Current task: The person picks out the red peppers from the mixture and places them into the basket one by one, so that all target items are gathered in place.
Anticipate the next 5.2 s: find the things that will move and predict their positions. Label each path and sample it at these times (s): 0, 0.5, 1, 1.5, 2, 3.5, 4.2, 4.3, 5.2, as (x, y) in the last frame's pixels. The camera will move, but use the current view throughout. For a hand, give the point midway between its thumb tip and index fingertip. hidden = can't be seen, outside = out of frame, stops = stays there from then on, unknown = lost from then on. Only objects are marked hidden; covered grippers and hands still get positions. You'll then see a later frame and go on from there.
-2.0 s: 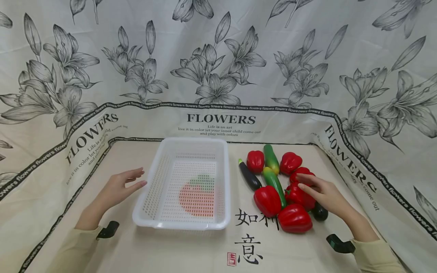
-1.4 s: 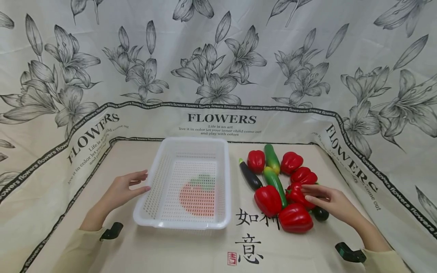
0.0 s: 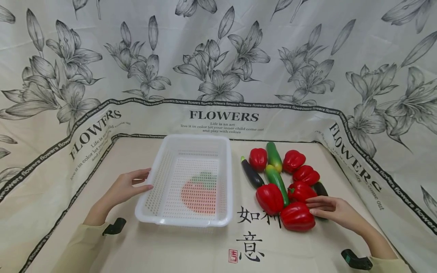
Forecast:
red bell pepper: (298, 217) (298, 217) (298, 217) (295, 217) (295, 218) (295, 222) (296, 220) (295, 218) (285, 197)
right hand: (314, 204) (315, 210) (314, 211) (311, 212) (309, 212) (307, 213) (308, 209) (308, 208) (297, 186)

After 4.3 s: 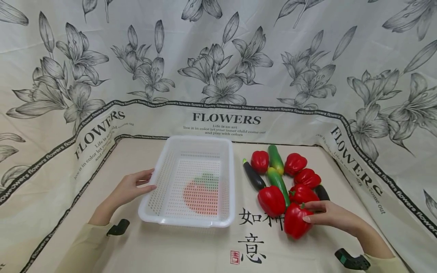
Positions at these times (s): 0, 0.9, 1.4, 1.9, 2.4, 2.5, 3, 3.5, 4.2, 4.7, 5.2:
red bell pepper: (297, 221) (287, 199) (277, 190) (268, 183) (258, 175) (256, 174) (244, 167) (232, 162) (218, 158) (209, 156) (200, 156)
right hand: (310, 211) (299, 189) (290, 181) (281, 174) (270, 167) (268, 165) (254, 158) (242, 153) (229, 149) (218, 148) (209, 149)

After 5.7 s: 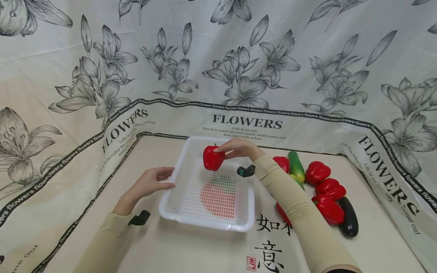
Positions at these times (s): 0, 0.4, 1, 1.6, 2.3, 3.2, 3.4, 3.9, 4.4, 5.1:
red bell pepper: (213, 158) (207, 160) (203, 162) stops
right hand: (222, 151) (216, 154) (211, 156) (209, 157) (210, 155) (210, 154) (211, 154) (210, 154) (216, 153) (228, 151)

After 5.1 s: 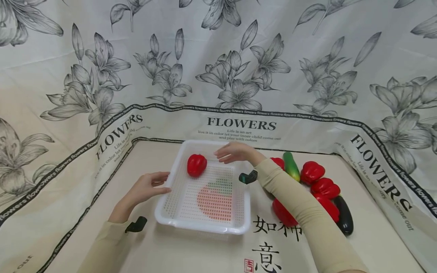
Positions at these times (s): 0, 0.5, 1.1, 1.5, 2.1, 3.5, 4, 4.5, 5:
right hand: (223, 153) (231, 156) (244, 160) (253, 163) (270, 168) (299, 183) (301, 191) (299, 197) (298, 198)

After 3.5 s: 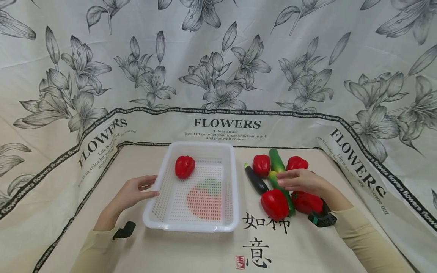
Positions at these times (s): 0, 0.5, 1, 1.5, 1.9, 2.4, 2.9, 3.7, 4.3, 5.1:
red bell pepper: (274, 205) (274, 205) (274, 205) (274, 205) (272, 206) (270, 207) (270, 207) (267, 208) stops
right hand: (284, 178) (286, 185) (285, 190) (284, 192) (281, 194) (279, 196) (278, 197) (276, 199) stops

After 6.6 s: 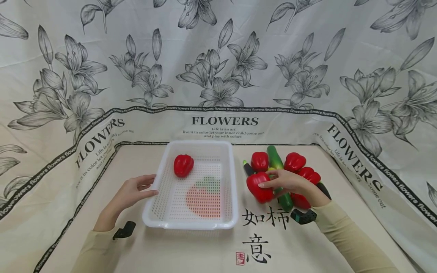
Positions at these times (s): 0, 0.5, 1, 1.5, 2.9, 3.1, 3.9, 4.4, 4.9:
red bell pepper: (260, 187) (256, 180) (250, 173) (242, 169) (221, 160) (218, 159) (207, 159) (202, 160) (201, 161)
right hand: (268, 179) (264, 173) (260, 166) (249, 162) (229, 155) (226, 154) (215, 154) (209, 157) (208, 159)

